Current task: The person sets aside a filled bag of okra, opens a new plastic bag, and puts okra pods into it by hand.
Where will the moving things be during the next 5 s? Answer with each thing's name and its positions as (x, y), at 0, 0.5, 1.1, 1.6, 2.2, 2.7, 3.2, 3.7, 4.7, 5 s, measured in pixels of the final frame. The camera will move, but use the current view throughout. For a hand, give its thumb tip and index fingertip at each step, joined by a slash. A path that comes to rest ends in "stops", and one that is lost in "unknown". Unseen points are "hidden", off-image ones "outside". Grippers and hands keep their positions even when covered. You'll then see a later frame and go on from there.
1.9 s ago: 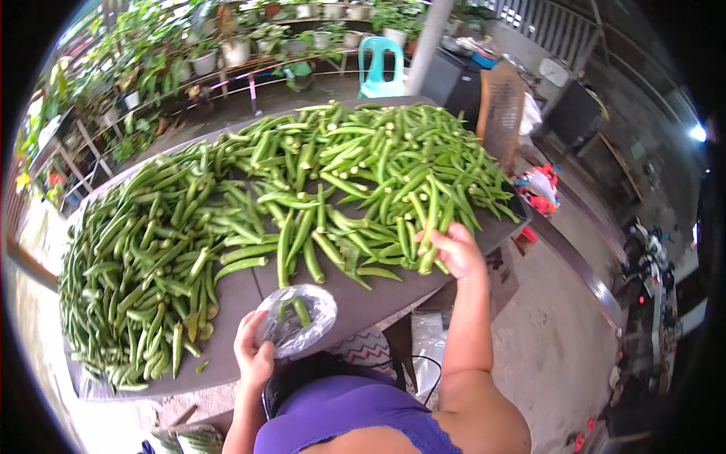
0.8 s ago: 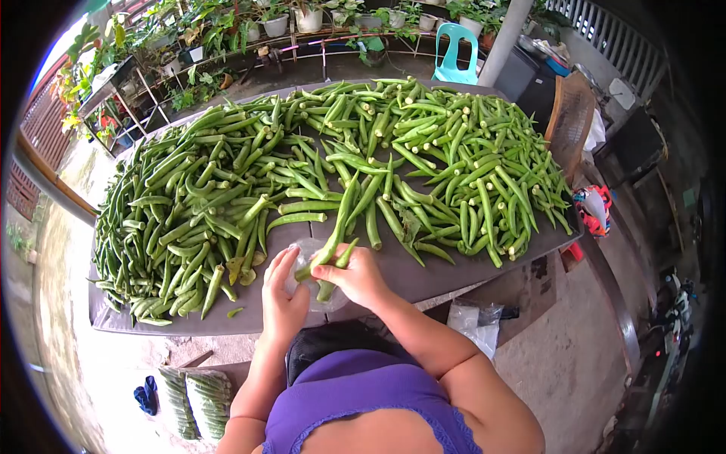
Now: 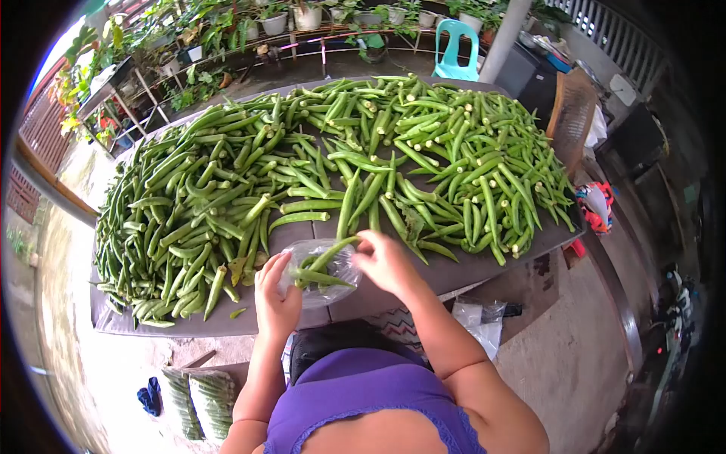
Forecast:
clear plastic bag: (319, 272) (343, 269) (340, 270) (338, 269) (338, 269) (342, 264) (311, 253) (311, 269) (315, 252) (322, 263)
small bunch of okra pods: (324, 267) (343, 268) (343, 268) (341, 267) (339, 268) (340, 266) hidden hidden hidden hidden
handful of short okra pods: hidden hidden (542, 248) (564, 220) (545, 196) (392, 213) (352, 252) (319, 284) (324, 275) (336, 272)
small curled okra pod: hidden hidden hidden hidden hidden hidden hidden (498, 232) (306, 256) (307, 256)
left hand: (289, 288)/(288, 255) (308, 288)/(311, 255) (309, 289)/(307, 261) (308, 288)/(305, 260) (308, 289)/(306, 259) (317, 281)/(309, 243) (294, 282)/(299, 246) (279, 285)/(277, 250) (273, 276)/(273, 235) (287, 282)/(288, 249)
right hand: (353, 259)/(358, 238) (500, 216)/(506, 213) (539, 246)/(537, 247) (548, 222)/(551, 224) (530, 197)/(528, 197) (391, 230)/(383, 220) (315, 278)/(310, 269) (496, 244)/(505, 221) (352, 232)/(359, 232) (473, 197)/(485, 200)

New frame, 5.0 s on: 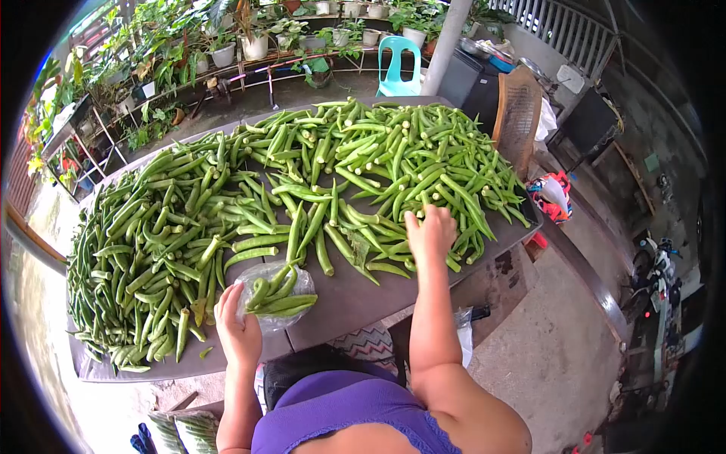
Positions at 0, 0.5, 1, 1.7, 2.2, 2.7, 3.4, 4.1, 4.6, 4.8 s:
clear plastic bag: (273, 296) (274, 299) (274, 301) (273, 300) (273, 299) (261, 293) (269, 287) (288, 302) stops
long slender okra pod: (427, 203) (433, 197) (398, 198) (377, 206) stops
thick okra pod: hidden hidden hidden (453, 222) (412, 218) (267, 301) hidden hidden hidden hidden
right hand: (414, 213)/(427, 214) (427, 207)/(429, 210) (392, 211)/(396, 208) (453, 229)/(454, 220) (416, 229)/(408, 216) (276, 292)/(269, 287) (301, 266)/(303, 254) (434, 251)/(441, 257) (451, 258)/(458, 253) (443, 264)/(456, 250)

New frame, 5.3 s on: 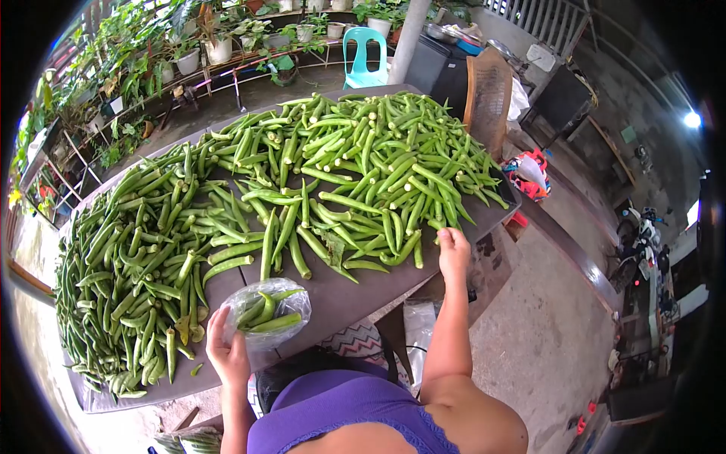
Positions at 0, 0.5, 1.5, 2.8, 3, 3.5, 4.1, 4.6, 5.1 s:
clear plastic bag: (265, 313) (252, 313) (255, 313) (240, 313) (235, 313) (241, 306) (255, 306) stops
small okra pod: (439, 233) (264, 325) hidden hidden hidden hidden hidden hidden hidden
curved okra pods: hidden hidden (455, 245) (233, 309) (226, 318) (238, 298) hidden hidden hidden
left hand: (237, 337)/(227, 309) (231, 333)/(223, 299) (224, 340)/(218, 306) (222, 338)/(215, 301) (215, 338)/(207, 300) (203, 330)/(201, 293) (235, 329)/(207, 303) (226, 332)/(222, 323) (226, 331)/(220, 326)
right hand: (440, 230)/(441, 232) (276, 332)/(269, 318) (454, 250)/(454, 243) (255, 317)/(241, 307) (247, 322)/(232, 306) (259, 292)/(262, 270) (452, 237)/(459, 231) (447, 229)/(457, 220) (455, 233)/(451, 237)

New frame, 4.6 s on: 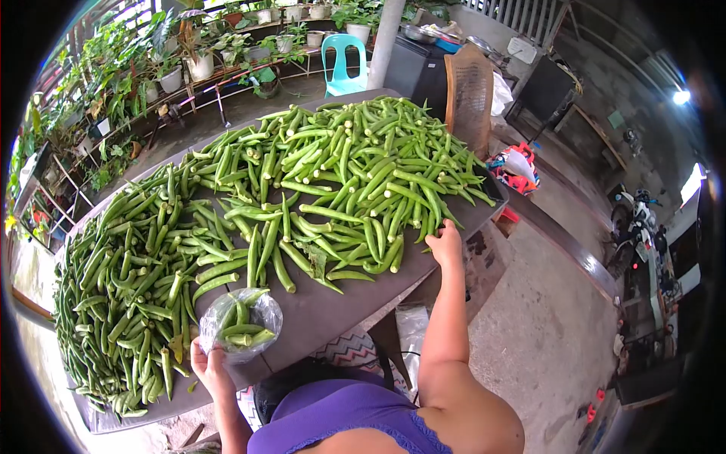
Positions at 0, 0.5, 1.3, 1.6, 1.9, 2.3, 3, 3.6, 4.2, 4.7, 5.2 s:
pair of small okra pods: (429, 227) (428, 232) (437, 239) (416, 240) (287, 287) (242, 306) hidden hidden hidden hidden hidden
tapered okra pod: (351, 275) (351, 275) (351, 275) (351, 275) (351, 275) (351, 275) (351, 275) (337, 275) (311, 275) (300, 328) (300, 328)
left hand: (216, 349)/(211, 340) (217, 347)/(210, 343) (217, 348)/(211, 342) (219, 350)/(211, 343) (216, 333)/(204, 325) (212, 324)/(205, 320) (210, 346)/(208, 325) (217, 353)/(211, 328) (219, 354)/(213, 328) (221, 349)/(214, 326) (225, 347)/(217, 329)
right hand: (432, 233)/(442, 222) (439, 236)/(436, 240) (439, 233)/(439, 233) (418, 235)/(415, 227) (288, 286)/(282, 274) (250, 307)/(249, 288) (378, 273)/(374, 264) (344, 274)/(345, 263) (318, 277)/(319, 262) (407, 207)/(414, 196) (418, 204)/(411, 204)

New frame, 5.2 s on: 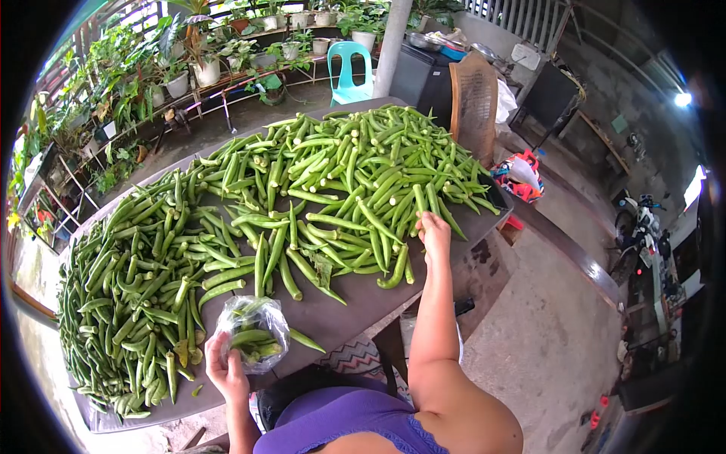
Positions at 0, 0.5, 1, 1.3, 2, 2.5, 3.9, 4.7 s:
clear plastic bag: (252, 334) (251, 333) (251, 331) (252, 332) (232, 337) (217, 331) (243, 341) (243, 343)
long straight okra pod: (420, 202) (372, 208) (337, 218) (337, 234) (236, 345) (226, 340) (248, 342) (247, 344)
left hand: (231, 352)/(224, 335) (231, 352)/(224, 335) (231, 353)/(225, 336) (231, 352)/(224, 336) (214, 346)/(206, 310) (185, 350)/(172, 310) (213, 363)/(201, 331) (214, 368)/(203, 337)
right hand: (424, 213)/(417, 214) (376, 222)/(368, 221) (350, 222)/(328, 224) (343, 244)/(329, 231) (235, 340)/(232, 333) (258, 299)/(255, 290) (449, 222)/(459, 219) (445, 214)/(450, 210)

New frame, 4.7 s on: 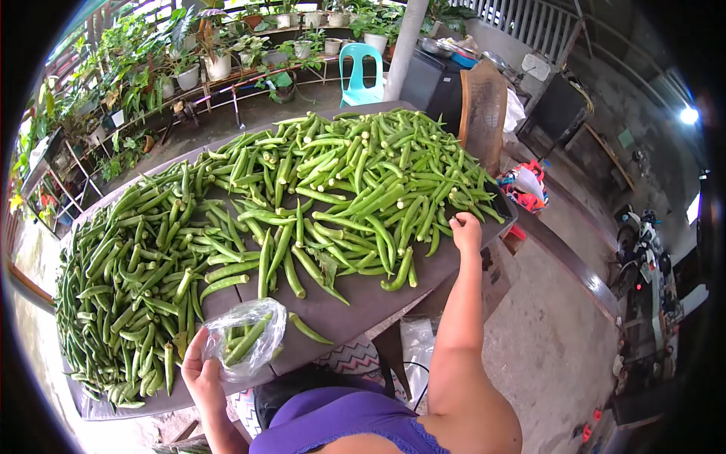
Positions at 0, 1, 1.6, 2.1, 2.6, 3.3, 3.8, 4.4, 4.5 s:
stubby okra pod: hidden (460, 198) (238, 337) hidden hidden hidden hidden hidden hidden
hook-shaped okra pod: (457, 220) hidden (457, 231) (458, 224) (205, 352) hidden hidden hidden hidden
left hand: (213, 362)/(204, 330) (218, 364)/(207, 329) (222, 362)/(208, 322) (217, 353)/(207, 316) (216, 351)/(203, 311) (204, 355)/(188, 320) (210, 357)/(209, 352) stops
right hand: (450, 220)/(455, 216) (457, 203)/(461, 199) (260, 358)/(244, 336) (457, 232)/(458, 219) (254, 346)/(234, 341) (261, 332)/(250, 308) (424, 241)/(436, 239) (441, 244)/(448, 239) (438, 244)/(443, 241)

